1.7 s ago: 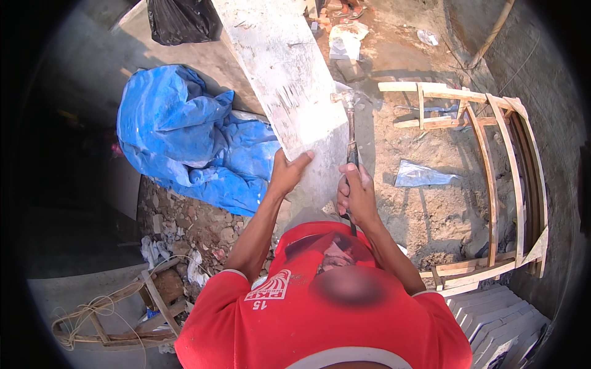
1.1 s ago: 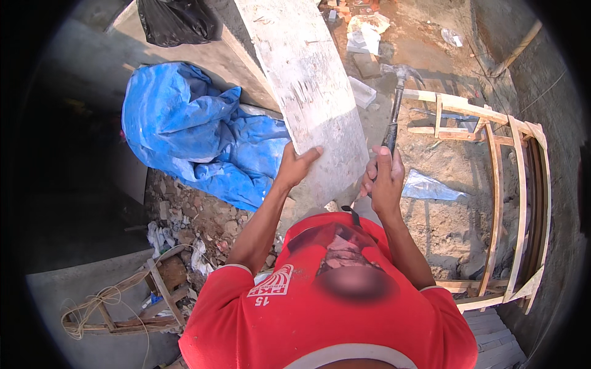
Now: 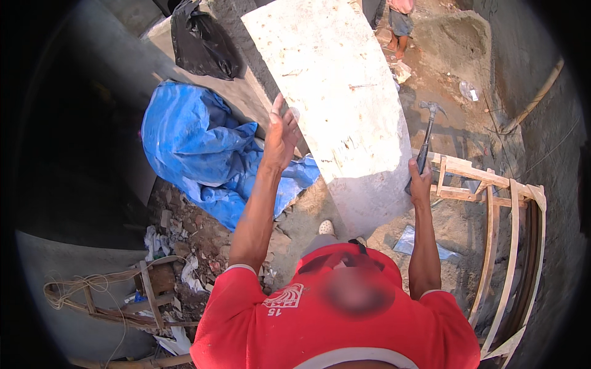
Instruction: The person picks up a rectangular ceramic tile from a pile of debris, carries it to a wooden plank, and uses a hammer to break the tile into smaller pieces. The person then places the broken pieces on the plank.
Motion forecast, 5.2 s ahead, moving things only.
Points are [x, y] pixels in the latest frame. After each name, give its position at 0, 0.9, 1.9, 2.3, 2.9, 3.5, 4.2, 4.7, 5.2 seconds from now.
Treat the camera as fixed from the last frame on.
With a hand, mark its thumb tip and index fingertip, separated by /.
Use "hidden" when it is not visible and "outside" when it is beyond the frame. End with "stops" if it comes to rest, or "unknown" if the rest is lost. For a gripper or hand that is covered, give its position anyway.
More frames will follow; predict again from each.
whitish notched rectangular board: [344, 113] [352, 128] [334, 137] [332, 140] [331, 142] [328, 156] stops
claw hammer with black grip: [426, 143] [351, 171] [384, 164] [384, 164] [345, 183] [395, 124] [396, 126] [410, 150] [439, 136]
left hand: [272, 119]/[295, 97] [290, 114]/[309, 111] [281, 129]/[302, 122] [279, 133]/[302, 125] [276, 140]/[299, 132] [267, 167]/[291, 156] [310, 185]/[325, 178] [313, 166]/[323, 161] [311, 164]/[323, 158]
right hand: [411, 161]/[413, 157] [359, 203]/[357, 204] [375, 196]/[368, 198] [374, 200]/[371, 200] [360, 204]/[357, 209] [390, 147]/[397, 142] [391, 148]/[401, 145] [414, 174]/[407, 178] [428, 169]/[421, 170]

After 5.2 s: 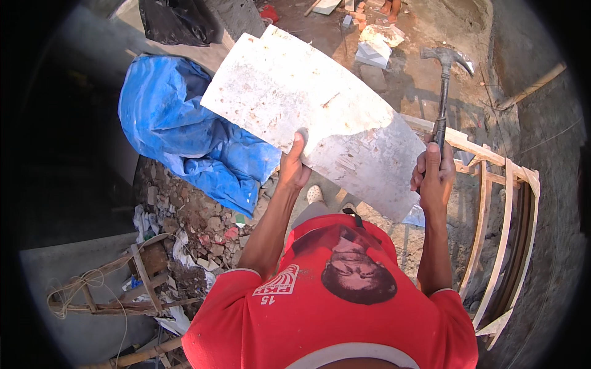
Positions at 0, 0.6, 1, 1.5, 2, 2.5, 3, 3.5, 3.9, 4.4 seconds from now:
whitish notched rectangular board: [316, 120] [318, 111] [320, 116] [324, 88] [331, 54] [309, 20] outside outside outside outside
claw hammer with black grip: [442, 111] [403, 122] [399, 119] [384, 99] [392, 77] [419, 39] outside outside outside outside
left hand: [297, 133]/[310, 126] [305, 130]/[314, 125] [306, 129]/[314, 124] [329, 94]/[332, 96] [334, 56]/[336, 62] [305, 18]/[302, 25] outside/[289, 4] outside outside outside
right hand: [429, 146]/[419, 145] [388, 155]/[384, 154] [387, 155]/[383, 155] [373, 128]/[386, 127] [383, 93]/[389, 96] [408, 47]/[414, 53] outside outside outside outside

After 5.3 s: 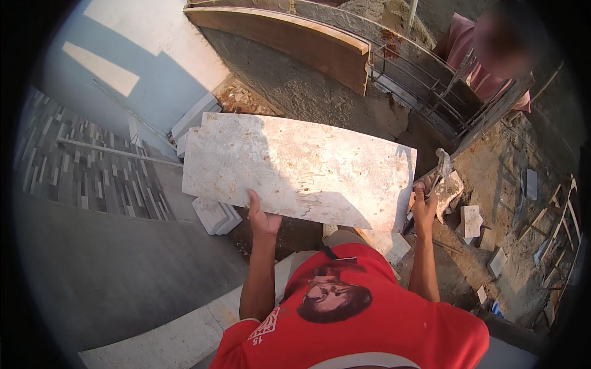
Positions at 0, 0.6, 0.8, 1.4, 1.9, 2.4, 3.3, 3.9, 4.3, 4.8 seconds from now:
whitish notched rectangular board: [300, 171] [321, 123] [323, 118] [329, 163] [326, 171] [333, 168] [360, 157] [341, 148] [332, 148] [334, 124]
claw hammer with black grip: [432, 184] [432, 195] [424, 196] [387, 209] [380, 211] [380, 209] [431, 238] [435, 243] [435, 226] [441, 207]
left hand: [247, 188]/[257, 174] [271, 128]/[291, 121] [283, 117]/[301, 117] [317, 40]/[324, 53] [325, 42]/[326, 49] [322, 42]/[321, 50] [327, 38]/[329, 40] [283, 92]/[275, 89] [267, 96]/[266, 94] [261, 77]/[259, 72]
right hand: [418, 183]/[423, 177] [424, 182]/[426, 182] [420, 182]/[421, 185] [381, 205]/[394, 203] [373, 214]/[383, 210] [372, 212]/[381, 207] [426, 220]/[439, 217] [432, 229]/[436, 227] [427, 210]/[434, 212] [441, 188]/[445, 187]

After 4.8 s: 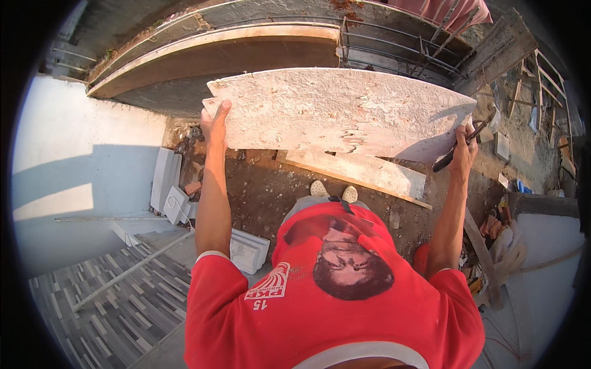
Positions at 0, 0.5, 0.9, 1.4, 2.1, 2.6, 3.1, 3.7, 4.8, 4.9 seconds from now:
whitish notched rectangular board: [342, 113] [351, 103] [362, 91] [356, 81] [344, 104] [350, 152] [294, 164] [260, 151] [298, 128] [298, 135]
claw hammer with black grip: [466, 141] [471, 155] [470, 145] [461, 129] [466, 151] [462, 155] [429, 151] [289, 149] [333, 156] [341, 160]
left hand: [227, 102]/[218, 99] [248, 84]/[236, 83] [253, 69]/[238, 69] [237, 67]/[220, 67] [240, 91]/[227, 90] [265, 141]/[277, 156] [260, 181]/[261, 174] [265, 183]/[255, 174] [302, 173]/[293, 169] [303, 172]/[293, 169]
right hand: [461, 126]/[460, 121] [474, 139]/[472, 134] [471, 129]/[468, 122] [460, 114]/[458, 108] [463, 136]/[464, 129] [443, 140]/[439, 134] [427, 161]/[421, 148] [294, 156]/[293, 152] [333, 170]/[338, 171] [340, 160]/[343, 158]

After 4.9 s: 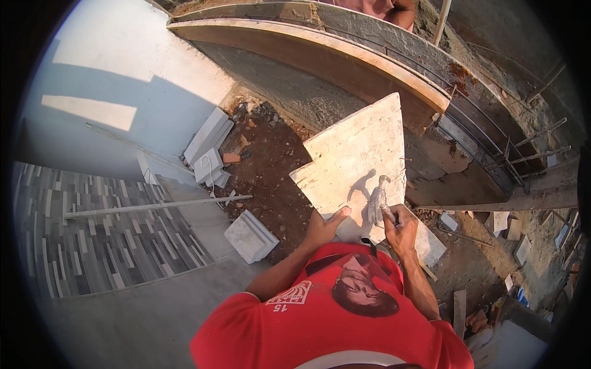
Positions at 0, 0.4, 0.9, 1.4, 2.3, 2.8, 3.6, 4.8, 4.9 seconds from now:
whitish notched rectangular board: [360, 171] [364, 177] [323, 170] [346, 167] [331, 184] [326, 208] [335, 216] [323, 218] [324, 217]
claw hammer with black grip: [386, 210] [394, 213] [445, 213] [433, 212] [391, 181] [354, 197] [365, 210] [433, 223] [420, 229]
left hand: [348, 207]/[340, 198] [348, 217]/[340, 208] [311, 196]/[307, 189] [322, 204]/[330, 193] [319, 211]/[313, 199] [264, 212]/[261, 186] [337, 218]/[334, 212] [305, 223]/[307, 206] [303, 220]/[302, 202]
right hand: [385, 211]/[388, 210] [393, 213]/[395, 212] [434, 205]/[436, 206] [435, 196]/[432, 185] [384, 187]/[389, 191] [345, 204]/[348, 201] [355, 205]/[357, 211] [426, 214]/[427, 217] [411, 221]/[411, 226]

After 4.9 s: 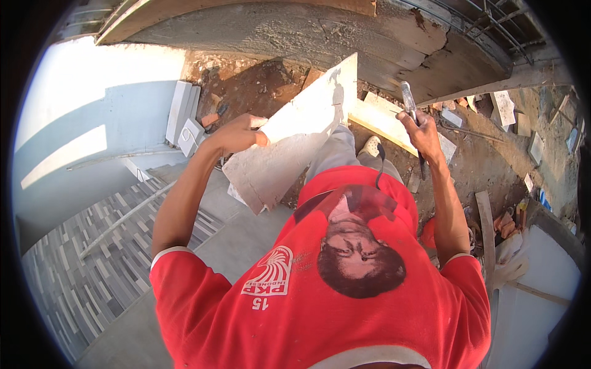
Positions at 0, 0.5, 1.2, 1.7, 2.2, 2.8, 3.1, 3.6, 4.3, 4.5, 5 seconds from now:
whitish notched rectangular board: [295, 137] [300, 137] [308, 138] [308, 128] [306, 115] [305, 111] [305, 109] [301, 111] [295, 117] [295, 117] [246, 97]
claw hammer with black grip: [416, 125] [412, 132] [385, 120] [352, 119] [325, 144] [325, 129] [324, 136] [327, 135] [324, 136] [332, 125] [302, 130]
left hand: [270, 147]/[269, 130] [255, 159]/[262, 147] [247, 167]/[258, 151] [236, 192]/[241, 175] [293, 91]/[285, 83] [294, 80]/[285, 72] [289, 76]/[279, 72] [289, 83]/[276, 80] [287, 76]/[279, 69] [286, 82]/[279, 78] [224, 97]/[216, 90]
right hand: [402, 117]/[405, 123] [403, 117]/[400, 119] [362, 112]/[371, 118] [342, 116]/[345, 119] [311, 144]/[311, 130] [317, 127]/[321, 120] [313, 136]/[314, 124] [316, 137]/[317, 129] [315, 138]/[316, 125] [324, 130]/[325, 124] [278, 103]/[280, 120]

